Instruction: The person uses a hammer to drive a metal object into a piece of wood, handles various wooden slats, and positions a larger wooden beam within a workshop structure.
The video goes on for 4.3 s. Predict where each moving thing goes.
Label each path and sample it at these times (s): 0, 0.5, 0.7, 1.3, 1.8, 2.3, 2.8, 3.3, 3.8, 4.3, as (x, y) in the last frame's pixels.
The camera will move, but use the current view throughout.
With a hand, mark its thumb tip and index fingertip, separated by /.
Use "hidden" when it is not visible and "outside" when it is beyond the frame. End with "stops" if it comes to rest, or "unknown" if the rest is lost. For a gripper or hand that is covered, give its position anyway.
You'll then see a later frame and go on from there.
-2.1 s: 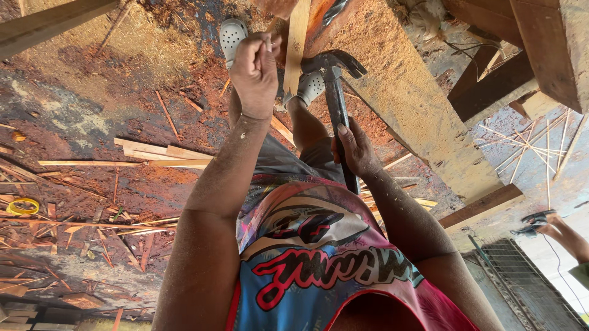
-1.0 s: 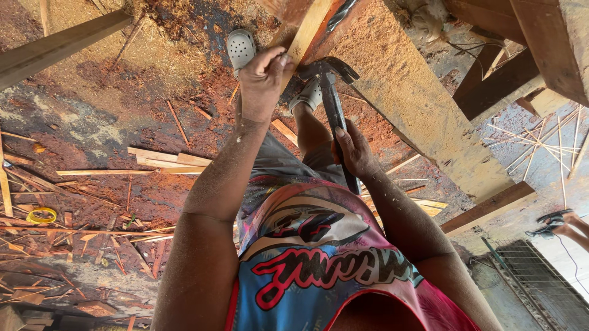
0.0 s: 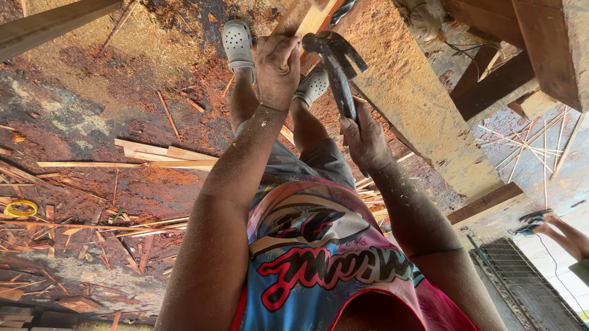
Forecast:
black claw hammer: (339, 83) (336, 80) (336, 84) (340, 81) (339, 84) (342, 82) (340, 83) (339, 82) (341, 77) (387, 85)
pale wooden slat: (313, 20) (311, 19) (310, 22) (312, 20) (311, 22) (312, 20) (302, 37) (311, 25) stops
left hand: (297, 46)/(297, 39) (299, 44)/(298, 42) (300, 46)/(299, 42) (300, 46)/(300, 40) (302, 47)/(300, 43) (302, 47)/(299, 40) (288, 66)/(272, 65) (284, 61)/(286, 68) (280, 61)/(286, 68) (286, 72)/(283, 67)
right hand: (344, 118)/(345, 98) (341, 115)/(344, 95) (341, 120)/(345, 97) (343, 116)/(348, 90) (342, 120)/(349, 95) (347, 119)/(353, 94) (346, 118)/(351, 92) (343, 115)/(346, 90) (346, 112)/(349, 90) (384, 107)/(404, 86)

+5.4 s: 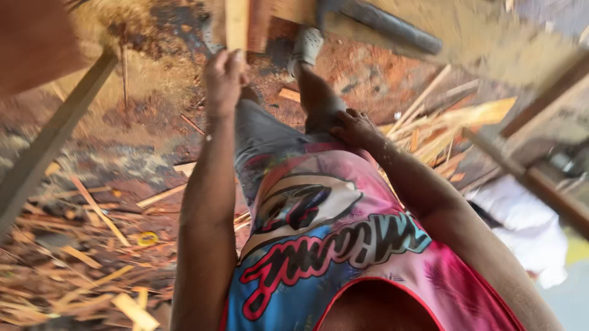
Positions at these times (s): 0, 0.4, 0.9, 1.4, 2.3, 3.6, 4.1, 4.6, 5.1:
short reddish wood scrap: hidden hidden hidden hidden hidden (284, 160) (280, 186) (243, 187) (244, 187)
left hand: (240, 54)/(246, 59) (225, 89)/(215, 79) (280, 147)/(262, 127) (266, 131)/(255, 114) (290, 113)/(283, 92) (281, 174)/(275, 159) (266, 196)/(265, 187) (242, 204)/(227, 198) (242, 211)/(240, 204)
right hand: (333, 135)/(338, 119) (344, 135)/(347, 134) (357, 86)/(357, 82) (356, 28)/(357, 26) (315, 66)/(316, 65) (293, 158)/(296, 158) (290, 181)/(292, 180) (257, 190)/(259, 186) (243, 200)/(245, 196)

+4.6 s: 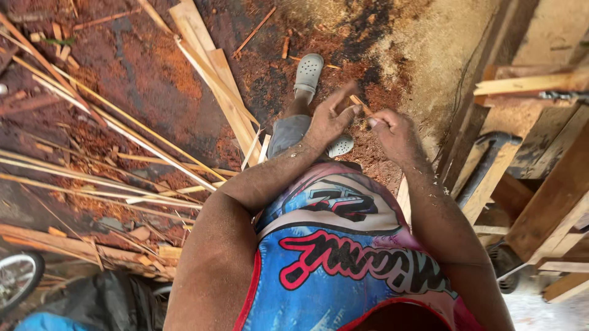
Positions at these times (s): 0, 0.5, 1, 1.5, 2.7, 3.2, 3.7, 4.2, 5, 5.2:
short reddish wood scrap: (362, 106) (429, 112) hidden hidden hidden hidden hidden hidden hidden hidden
thin orange wooden stick: (315, 63) (315, 63) (315, 63) (315, 63) (315, 63) (315, 63) (301, 66) (299, 60) (333, 74) (347, 80)
left hand: (359, 111)/(361, 91) (334, 111)/(340, 106) (315, 105)/(317, 100) (284, 67)/(291, 73) (242, 117)/(236, 114) (240, 128)/(246, 134) (246, 139)/(255, 136) (247, 121)/(245, 122) outside (274, 0)/outside
right hand: (370, 124)/(369, 124) (356, 110)/(358, 111) (333, 97)/(336, 96) (290, 63)/(288, 61) outside (295, 37)/(295, 39) (301, 64)/(302, 64) (290, 39)/(287, 29) outside outside

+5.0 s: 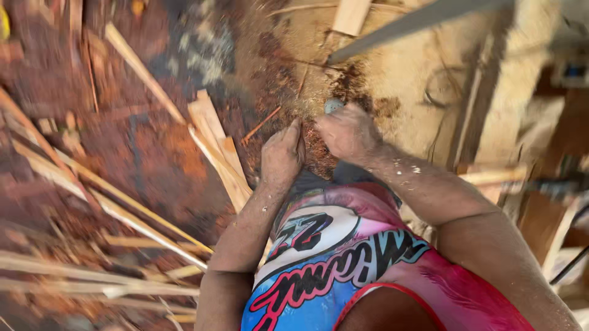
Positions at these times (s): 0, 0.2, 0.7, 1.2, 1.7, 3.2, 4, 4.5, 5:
black claw hammer: (464, 234) (464, 234) (464, 234) (464, 234) (464, 234) (464, 234) (438, 233) (453, 232) (459, 206)
pale wooden slat: (492, 176) (492, 176) (492, 176) (492, 176) (474, 174) (488, 178) (477, 177) stops
thin orange wooden stick: (338, 165) (354, 172) (416, 200) (458, 214) (449, 194) (462, 193) stops
left hand: (300, 133)/(298, 121) (336, 143)/(343, 123) (424, 185)/(435, 181) (458, 203)/(457, 200) (441, 178)/(434, 178) (456, 180)/(445, 183) (444, 179)/(436, 181) (438, 178)/(432, 180) (442, 180)/(436, 183)
right hand: (319, 129)/(323, 126) (352, 138)/(352, 135) (428, 196)/(414, 190) (458, 226)/(461, 222) (453, 212)/(447, 212) (468, 219)/(469, 219) (433, 240)/(435, 247) (452, 241)/(450, 237) (470, 222)/(452, 220)

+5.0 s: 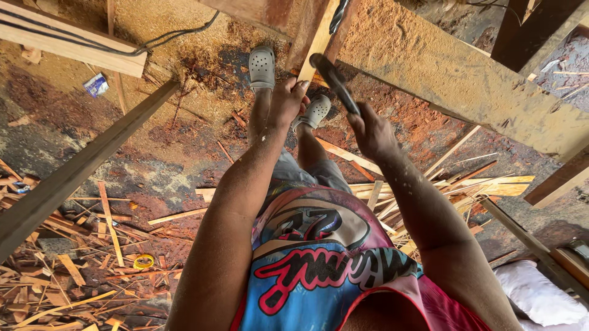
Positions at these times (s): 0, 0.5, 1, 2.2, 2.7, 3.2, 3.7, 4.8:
black claw hammer: (341, 90) (343, 83) (351, 84) (359, 88) (359, 86) (350, 90) (366, 108) (331, 74)
left hand: (305, 83)/(307, 91) (306, 83)/(307, 89) (305, 82)/(308, 86) (303, 83)/(307, 85) (305, 84)/(308, 85) (306, 83)/(308, 82) (308, 81)/(309, 79) (311, 80)/(312, 75)
right hand: (351, 114)/(353, 111) (356, 109)/(359, 101) (366, 115)/(363, 104) (370, 121)/(361, 93) (362, 121)/(358, 105) (355, 121)/(355, 117) (364, 151)/(360, 116) (329, 100)/(339, 75)

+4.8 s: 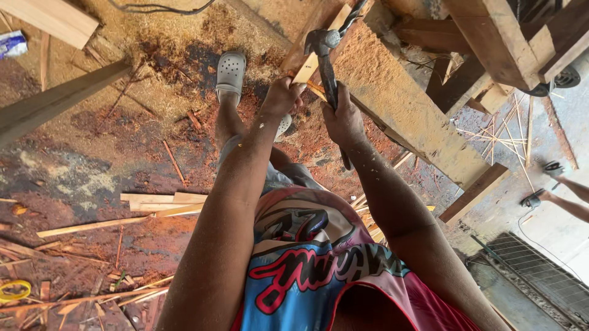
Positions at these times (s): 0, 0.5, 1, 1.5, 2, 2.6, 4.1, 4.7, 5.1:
black claw hammer: (329, 81) (326, 88) (353, 103) (330, 86) (332, 69) (380, 134) (329, 72) stops
pale wooden slat: (313, 61) (328, 39) (319, 42) (321, 41) (325, 41) (323, 48) (311, 66) (310, 61) (313, 58)
left hand: (301, 85)/(300, 82) (303, 80)/(301, 82) (301, 78)/(301, 77) (296, 83)/(297, 86) (300, 86)/(297, 83) (337, 109)/(337, 109) (303, 92)/(301, 97) (302, 89)/(301, 94) (301, 84)/(297, 91)
right hand: (324, 104)/(336, 83) (325, 112)/(337, 93) (351, 128)/(362, 109) (333, 117)/(342, 98) (343, 100)/(349, 65) (419, 125)/(370, 117) (381, 23)/(361, 14) outside outside

